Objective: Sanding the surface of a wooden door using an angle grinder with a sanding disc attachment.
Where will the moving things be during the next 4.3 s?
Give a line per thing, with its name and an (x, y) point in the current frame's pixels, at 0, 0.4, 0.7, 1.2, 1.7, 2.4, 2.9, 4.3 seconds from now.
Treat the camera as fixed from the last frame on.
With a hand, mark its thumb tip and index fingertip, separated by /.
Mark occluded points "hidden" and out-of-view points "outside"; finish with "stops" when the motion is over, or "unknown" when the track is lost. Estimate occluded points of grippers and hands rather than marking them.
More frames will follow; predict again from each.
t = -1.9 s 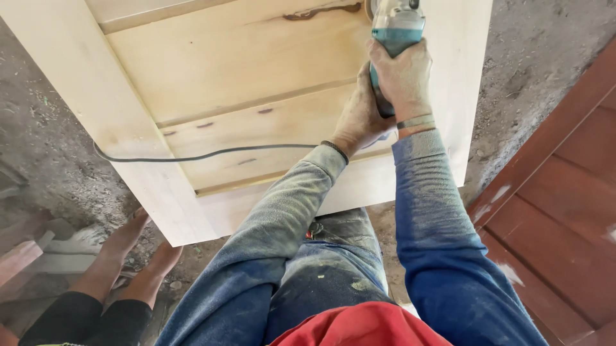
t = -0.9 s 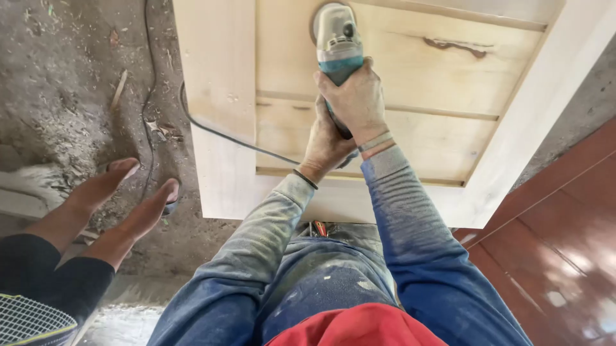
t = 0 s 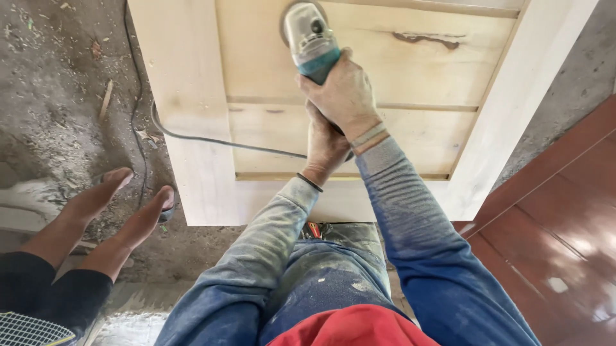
teal angle grinder with sanding disc: (316, 56) (413, 64) (473, 82) (515, 66) (404, 54) (282, 48) (299, 135) (294, 157)
black power cord: (226, 143) (263, 138) (291, 144) (313, 139) (259, 144) (211, 164) (228, 193) (210, 215)
left hand: (366, 121)/(319, 89) (438, 141)/(391, 92) (477, 156)/(442, 99) (496, 144)/(477, 82) (424, 133)/(379, 80) (326, 118)/(276, 79) (331, 192)/(292, 156) (328, 214)/(292, 177)
right hand: (301, 78)/(337, 61) (390, 78)/(424, 75) (448, 88)/(473, 91) (488, 67)/(509, 75) (380, 65)/(412, 66) (265, 64)/(299, 51) (280, 148)/(312, 140) (276, 171)/(310, 156)

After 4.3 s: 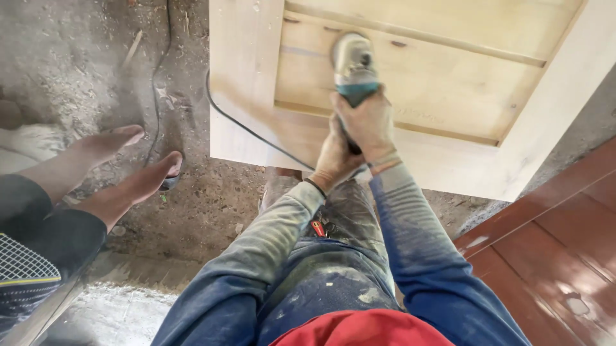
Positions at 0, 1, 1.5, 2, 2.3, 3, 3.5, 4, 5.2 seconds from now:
teal angle grinder with sanding disc: (356, 85) (401, 72) (459, 88) (361, 81) (349, 79) (334, 128) (354, 133) (402, 141) (333, 107)
black power cord: (252, 133) (261, 118) (274, 118) (265, 131) (262, 129) (252, 158) (254, 157) (257, 154) (267, 143)
left hand: (379, 154)/(346, 109) (416, 141)/(374, 92) (426, 161)/(418, 102) (377, 149)/(341, 100) (367, 146)/(331, 102) (360, 186)/(326, 152) (373, 191)/(343, 157) (399, 200)/(376, 150) (367, 171)/(340, 136)
right hand: (336, 95)/(370, 90) (378, 82)/(410, 79) (434, 89)/(449, 93) (341, 89)/(374, 89) (328, 90)/(361, 90) (318, 139)/(349, 136) (336, 141)/(366, 140) (380, 145)/(406, 149) (326, 125)/(355, 116)

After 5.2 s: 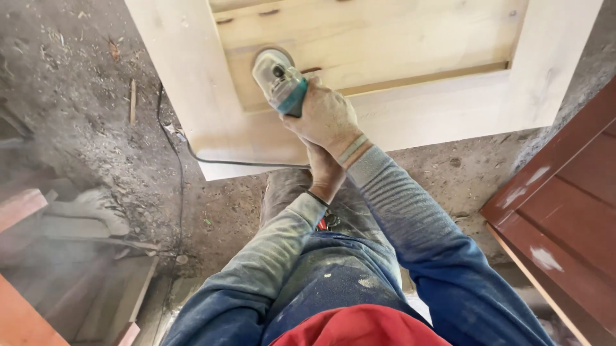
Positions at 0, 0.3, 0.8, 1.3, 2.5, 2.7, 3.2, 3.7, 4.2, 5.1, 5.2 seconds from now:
teal angle grinder with sanding disc: (287, 93) (380, 82) (511, 33) (516, 80) (384, 91) (377, 89) (513, 60) (435, 60) (381, 63) (434, 51) (410, 57)
black power cord: (241, 163) (273, 159) (304, 146) (327, 160) (302, 166) (300, 158) (319, 147) (304, 161) (283, 155) (265, 164) (258, 161)
left hand: (355, 139)/(310, 117) (411, 140)/(372, 114) (499, 122)/(477, 59) (503, 157)/(483, 97) (414, 155)/(390, 126) (412, 157)/(393, 130) (503, 137)/(474, 78) (451, 139)/(416, 94) (420, 134)/(384, 99) (442, 132)/(405, 77) (426, 134)/(385, 83)
right hand: (286, 118)/(313, 92) (365, 101)/(399, 89) (483, 34)/(510, 47) (494, 82)/(510, 94) (381, 115)/(406, 104) (379, 116)/(403, 99) (490, 62)/(521, 64) (416, 75)/(446, 74) (371, 88)/(401, 77) (409, 61)/(441, 62) (388, 67)/(421, 66)

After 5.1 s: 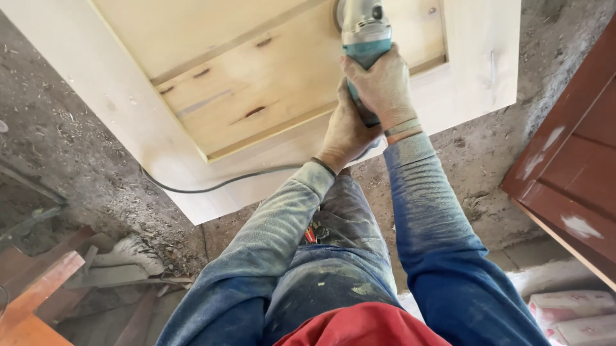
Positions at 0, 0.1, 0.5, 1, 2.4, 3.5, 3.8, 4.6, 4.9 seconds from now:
teal angle grinder with sanding disc: (367, 44) (344, 54) (245, 94) (373, 68) (350, 101) (276, 119) (361, 79) (247, 175) (135, 205)
black power cord: (221, 185) (215, 182) (207, 188) (213, 177) (224, 195) (221, 195) (229, 184) (139, 283) outside
left hand: (391, 124)/(346, 75) (376, 129)/(328, 85) (310, 139)/(270, 121) (371, 145)/(336, 94) (371, 170)/(333, 125) (334, 160)/(291, 141) (376, 153)/(338, 108) (98, 279)/(108, 282) outside
right hand: (344, 59)/(380, 54) (324, 69)/(361, 62) (244, 115)/(274, 93) (344, 78)/(366, 73) (329, 116)/(357, 104) (266, 144)/(292, 120) (338, 99)/(366, 84) (241, 179)/(237, 160) (127, 216)/(142, 197)

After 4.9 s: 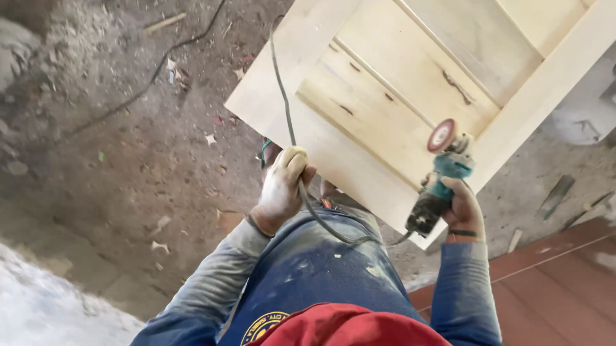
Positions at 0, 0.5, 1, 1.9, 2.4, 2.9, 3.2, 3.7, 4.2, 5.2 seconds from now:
teal angle grinder with sanding disc: (445, 178) (328, 83) (283, 71) (298, 65) (344, 99) (362, 132) (367, 151) (361, 157) (353, 158) (333, 122)
black power cord: (300, 187) (234, 134) (217, 150) (212, 137) (236, 148) (254, 154) (252, 157) (250, 159) (241, 158) (239, 174)
left hand: (312, 163)/(304, 166) (252, 164)/(245, 163) (239, 169)/(230, 164) (233, 156)/(223, 154) (247, 144)/(239, 142) (263, 146)/(254, 142) (259, 147)/(251, 143) (250, 151)/(248, 145) (239, 153)/(238, 146) (257, 171)/(244, 168)
right hand: (447, 178)/(435, 171) (323, 88)/(326, 89) (271, 74)/(279, 76) (286, 70)/(298, 73) (332, 103)/(341, 105) (350, 137)/(363, 136) (354, 155)/(369, 152) (350, 163)/(365, 164) (342, 165)/(358, 167) (325, 131)/(344, 129)

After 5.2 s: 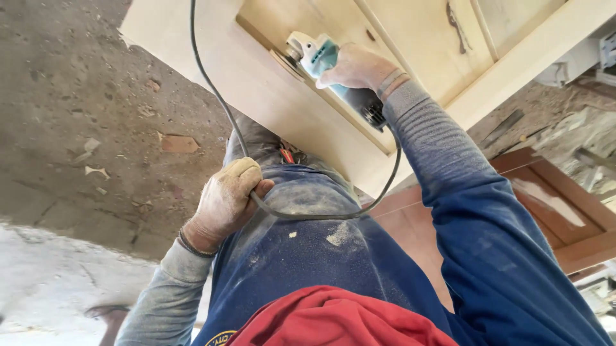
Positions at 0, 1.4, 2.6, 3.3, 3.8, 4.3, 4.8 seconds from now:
teal angle grinder with sanding disc: (329, 69) (397, 163) (430, 240) (353, 144) (247, 23) (316, 103) (263, 30)
black power cord: (254, 195) (324, 209) (342, 179) (122, 57) outside (67, 10) outside
left hand: (274, 183)/(257, 184) (341, 203)/(323, 199) (342, 178)/(357, 164) (180, 46)/(122, 26) (89, 1)/outside (132, 30)/outside (142, 15)/outside
right hand: (324, 86)/(342, 72) (387, 173)/(403, 170) (442, 243)/(423, 227) (347, 139)/(356, 134) (225, 33)/(271, 49) (300, 94)/(324, 119) (245, 41)/(283, 59)

